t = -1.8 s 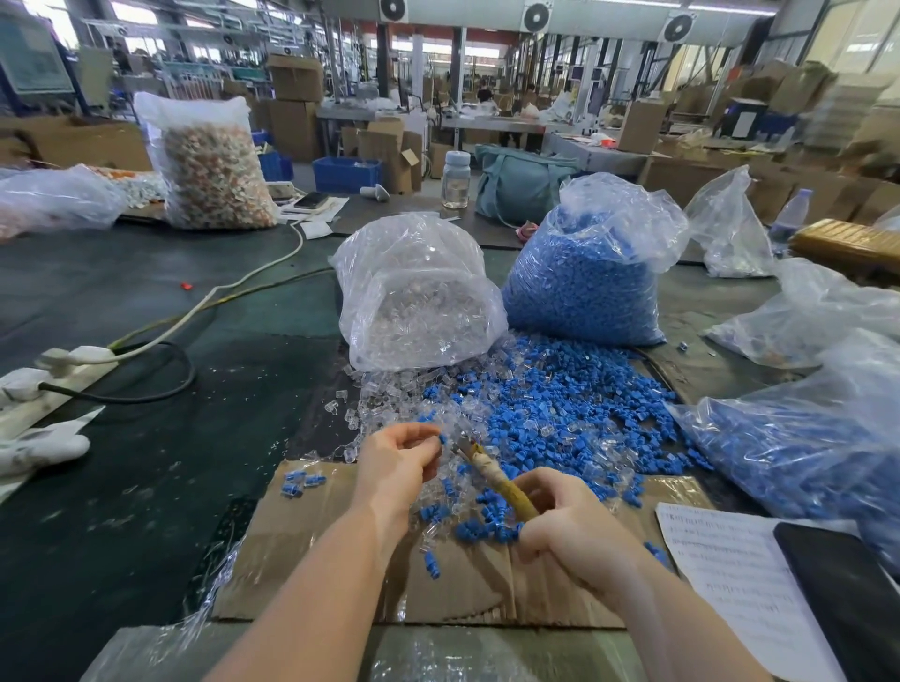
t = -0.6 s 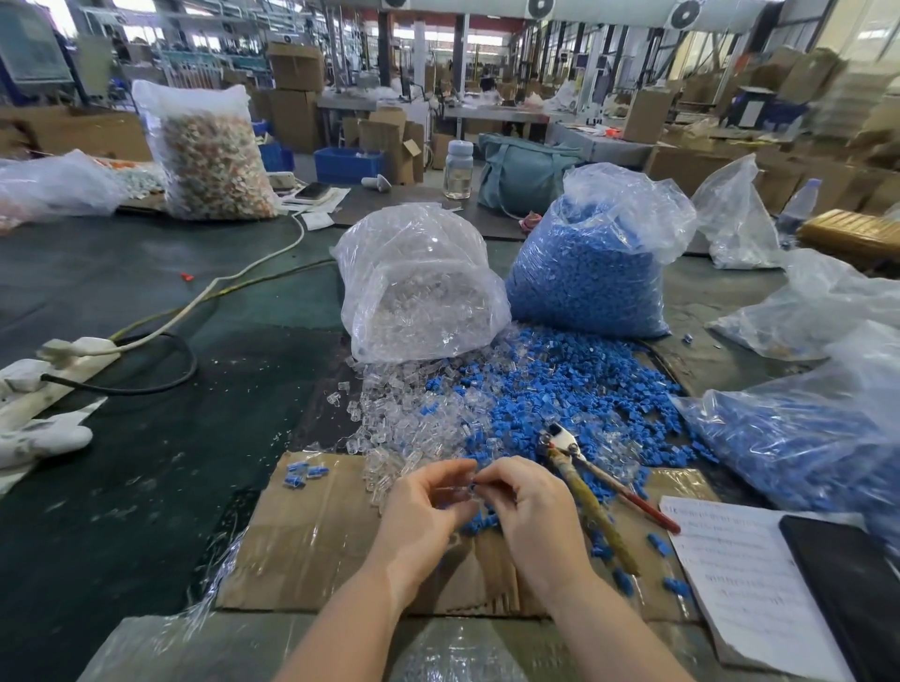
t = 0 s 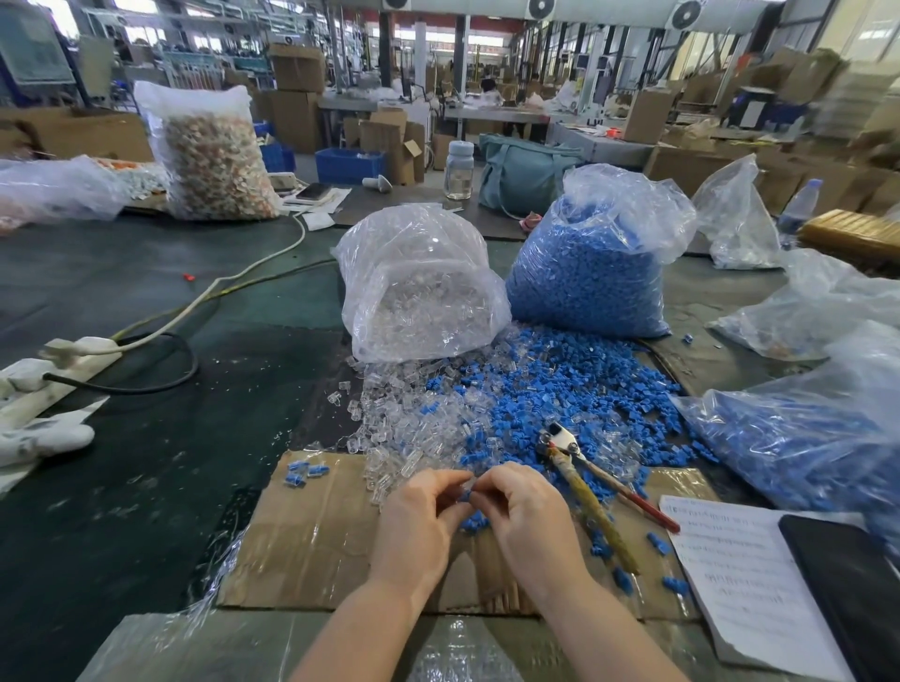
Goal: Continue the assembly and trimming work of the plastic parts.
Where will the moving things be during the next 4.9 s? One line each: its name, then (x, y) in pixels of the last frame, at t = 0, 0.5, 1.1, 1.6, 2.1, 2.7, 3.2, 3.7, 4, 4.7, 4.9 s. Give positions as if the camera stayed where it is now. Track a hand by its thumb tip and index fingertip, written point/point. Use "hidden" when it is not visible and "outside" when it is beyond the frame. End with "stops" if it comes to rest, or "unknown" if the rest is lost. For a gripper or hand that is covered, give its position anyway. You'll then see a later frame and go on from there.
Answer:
small blue and clear plastic parts: (465, 494) (303, 465) hidden hidden hidden hidden hidden hidden hidden hidden hidden
handful of blue plastic parts: hidden hidden hidden hidden hidden hidden hidden (485, 513) (496, 503) (508, 494) (508, 495)
handful of clear plastic parts: hidden hidden hidden hidden hidden hidden (455, 468) (452, 476) (454, 475) (457, 495) (453, 491)
left hand: (470, 499)/(471, 465) (308, 474)/(296, 452) (436, 479)/(440, 460) (488, 507)/(489, 481) (470, 479)/(466, 449) (473, 470)/(473, 459) (468, 466)/(457, 459) (456, 479)/(461, 462) (456, 481)/(465, 465) (461, 493)/(469, 487) (454, 490)/(463, 482)
right hand: (469, 486)/(469, 488) (518, 482)/(511, 479) (504, 489)/(495, 478) (505, 495)/(487, 482) (504, 495)/(490, 489) (467, 503)/(468, 494) (481, 496)/(475, 492) (467, 505)/(476, 493) (486, 489)/(492, 490) (503, 487)/(491, 483) (506, 488)/(494, 483)

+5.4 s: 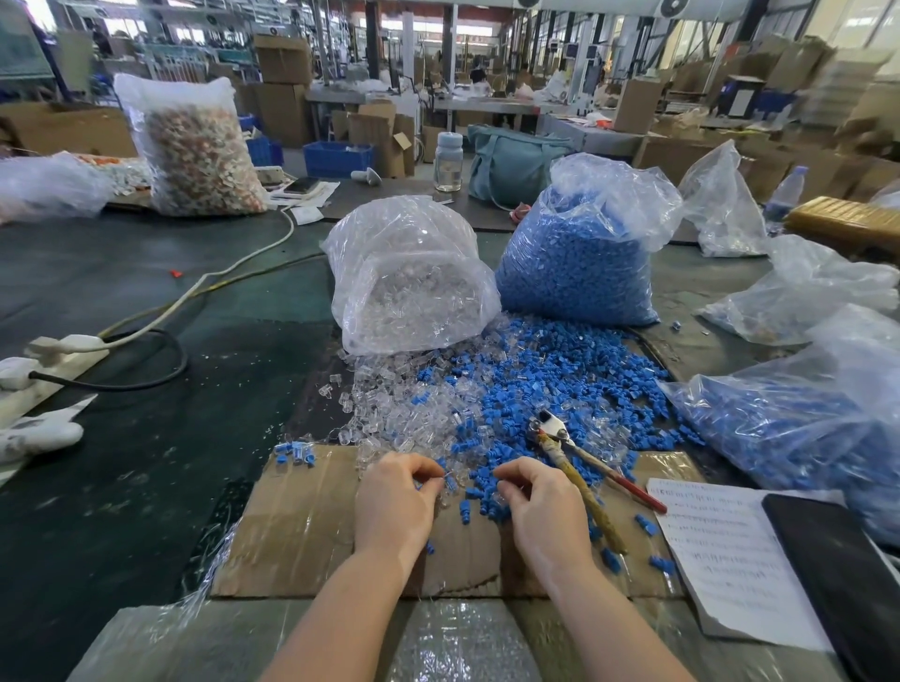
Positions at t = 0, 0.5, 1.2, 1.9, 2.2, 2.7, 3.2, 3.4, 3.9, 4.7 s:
handful of blue plastic parts: (503, 482) (499, 480) (500, 478) (501, 475) (503, 476) (499, 473) (492, 469) (489, 466) (494, 465) (488, 453)
handful of clear plastic parts: (439, 478) (437, 491) hidden hidden hidden (465, 460) stops
left hand: (442, 470)/(447, 470) (443, 493)/(446, 492) (445, 444)/(441, 418) (457, 441)/(455, 421) (456, 439)/(449, 431) (461, 457)/(471, 446) (463, 469)/(468, 456) (461, 471)/(476, 449) (461, 456)/(478, 455) (459, 459)/(472, 447)
right hand: (502, 474)/(489, 469) (495, 470)/(485, 466) (498, 468)/(486, 461) (499, 466)/(487, 458) (500, 467)/(488, 459) (494, 469)/(484, 466) (490, 463)/(480, 462) (488, 464)/(479, 464) (492, 461)/(485, 455) (493, 452)/(486, 447)

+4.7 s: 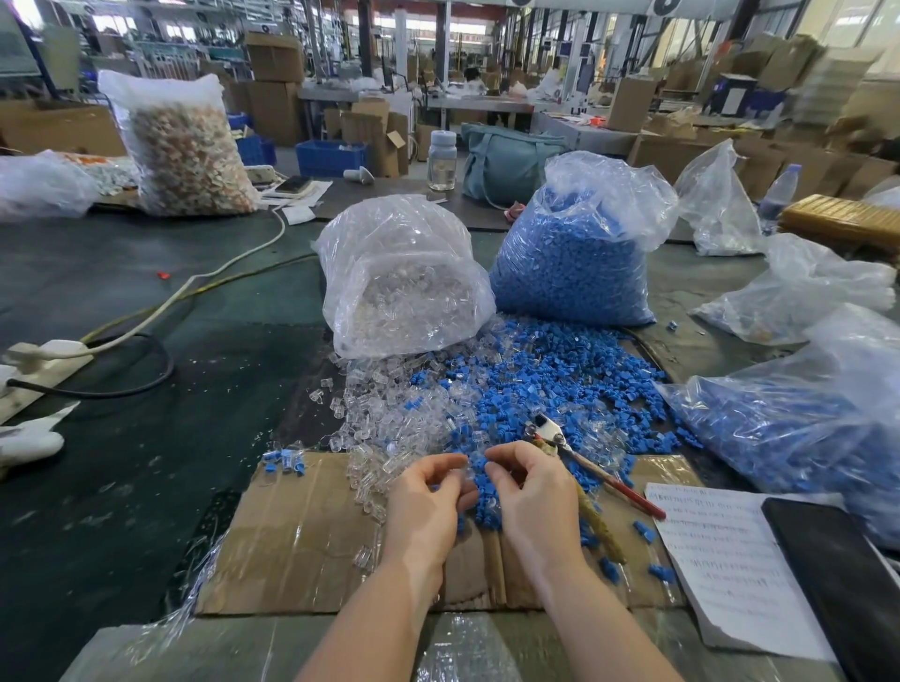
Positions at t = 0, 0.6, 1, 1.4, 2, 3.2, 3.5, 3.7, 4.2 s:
left hand: (453, 467)/(466, 454) (466, 464)/(475, 458) (457, 458)/(469, 451) (452, 459)/(462, 452) (469, 464)/(469, 459) (474, 472)/(473, 466) (476, 471)/(474, 468) (467, 467)/(465, 465) (463, 461)/(460, 457)
right hand: (488, 459)/(481, 454) (482, 456)/(478, 457) (475, 454)/(474, 441) (472, 463)/(462, 442) (476, 463)/(466, 450) (478, 468)/(472, 460) (479, 470)/(473, 462) (507, 463)/(520, 435) (561, 485)/(596, 458)

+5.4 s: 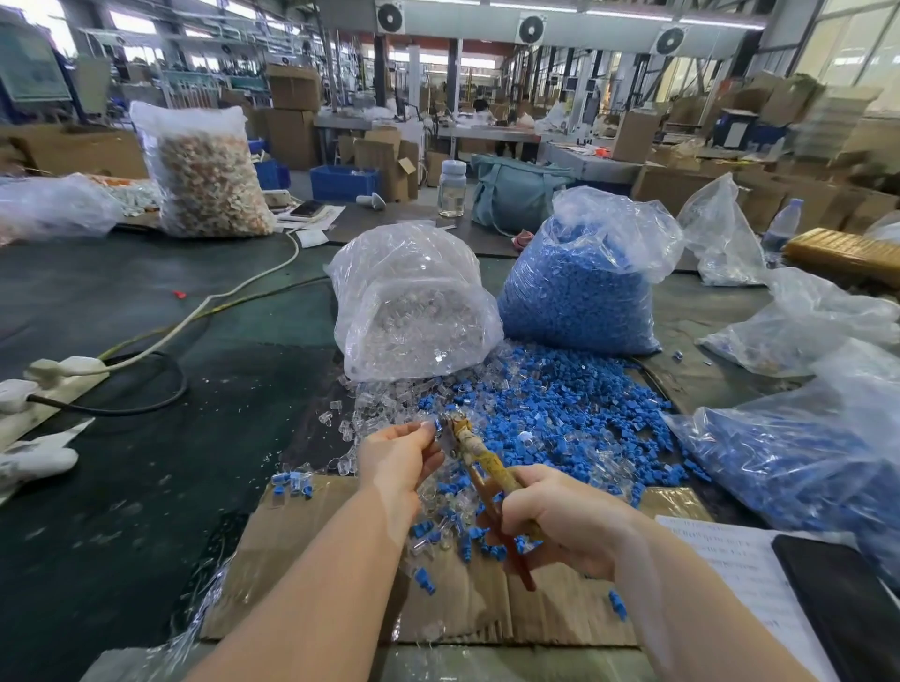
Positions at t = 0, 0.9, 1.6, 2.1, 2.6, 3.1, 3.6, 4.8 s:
pliers with yellow and red handles: (492, 485) (496, 485) (499, 487) (503, 499) (504, 499) (504, 500) (505, 502) (525, 481)
handful of clear plastic parts: (436, 427) (439, 424) (443, 427) (442, 436) (440, 436) (445, 435) (446, 435) (376, 452)
left hand: (432, 429)/(429, 426) (435, 422)/(432, 420) (438, 423)/(436, 421) (435, 433)/(438, 431) (433, 437)/(437, 437) (439, 433)/(441, 433) (438, 434)/(441, 433) (372, 447)/(382, 438)
right hand: (501, 527)/(479, 505) (514, 547)/(479, 511) (524, 551)/(477, 513) (536, 560)/(495, 523) (529, 558)/(486, 520) (533, 565)/(481, 515) (536, 565)/(486, 522) (516, 527)/(527, 455)

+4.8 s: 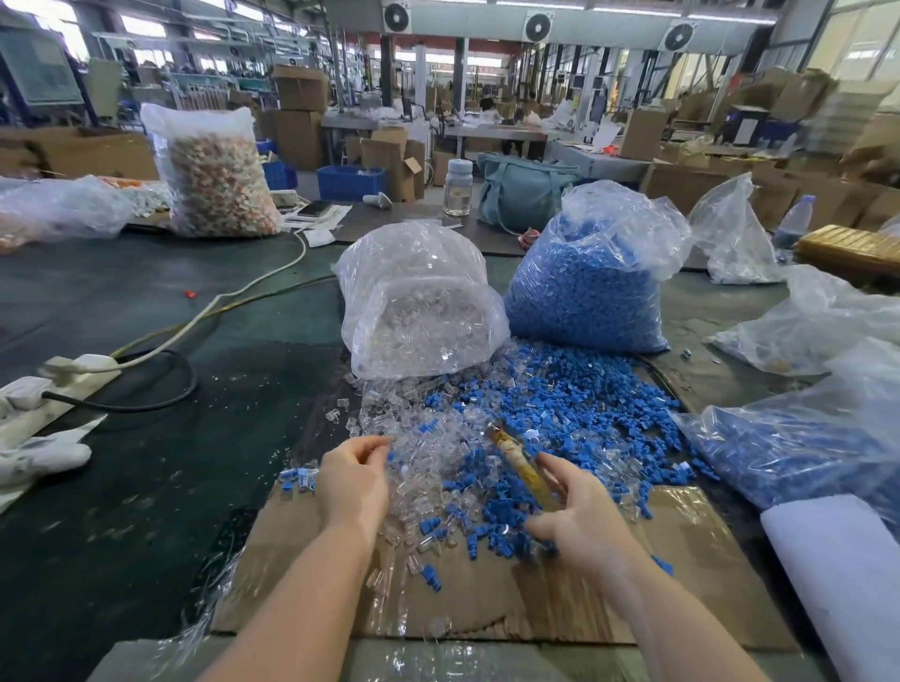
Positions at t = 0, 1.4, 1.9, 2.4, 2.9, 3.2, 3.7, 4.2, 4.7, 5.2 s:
pliers with yellow and red handles: (532, 478) (588, 488) stops
left hand: (379, 444)/(388, 435) (465, 498)/(461, 465) (461, 499)/(459, 473) (474, 488)/(469, 470) (459, 487)/(467, 477) (469, 487)/(467, 470) (476, 497)/(477, 497) (464, 488)/(469, 469) (462, 493)/(468, 478) (461, 498)/(465, 496)
right hand: (522, 524)/(533, 452) (496, 501)/(485, 474) (499, 498)/(483, 483) (497, 498)/(483, 488) (458, 533)/(465, 522) (477, 517)/(477, 519) (487, 512)/(489, 516) (498, 504)/(490, 495) (498, 507)/(488, 507) (487, 499)/(486, 503)

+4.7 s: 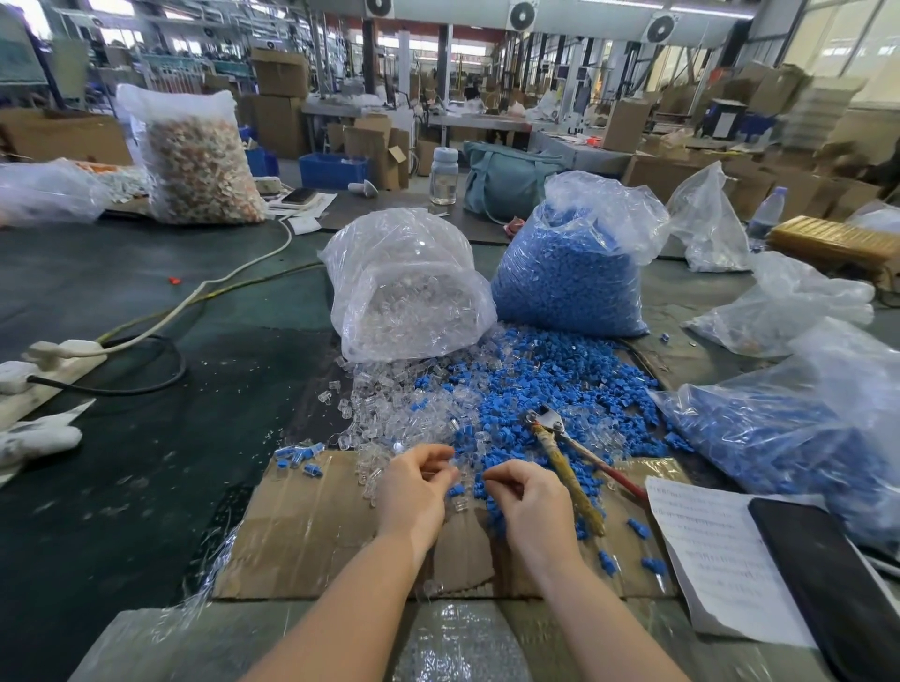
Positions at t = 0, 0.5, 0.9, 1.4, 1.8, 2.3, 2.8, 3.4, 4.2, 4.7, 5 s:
pliers with yellow and red handles: (572, 460) (572, 460) (572, 460) (572, 460) (572, 460) (572, 460) (572, 460) (570, 460) (521, 437) (491, 452) (489, 453)
handful of blue plastic parts: (489, 480) (482, 477) (476, 476) (474, 478) (478, 477) (469, 476) (479, 477) hidden hidden hidden hidden
handful of clear plastic parts: (451, 464) (456, 473) (459, 475) (464, 478) (462, 475) (458, 475) (469, 475) (460, 466) (458, 423) (435, 405) (436, 403)
left hand: (453, 465)/(458, 450) (453, 469)/(457, 467) (456, 474)/(459, 469) (461, 476)/(468, 471) (458, 474)/(470, 461) (459, 473)/(469, 462) (471, 474)/(482, 465) (459, 467)/(465, 457) (457, 430)/(461, 419) (428, 408)/(430, 399) (427, 404)/(430, 395)
right hand: (487, 477)/(478, 477) (477, 469)/(476, 473) (472, 468)/(476, 479) (470, 473)/(472, 485) (475, 486)/(469, 460) (468, 480)/(468, 482) (474, 478)/(469, 464) (556, 463)/(607, 448) (515, 447)/(529, 467) (506, 501)/(489, 480) (508, 506)/(484, 483)

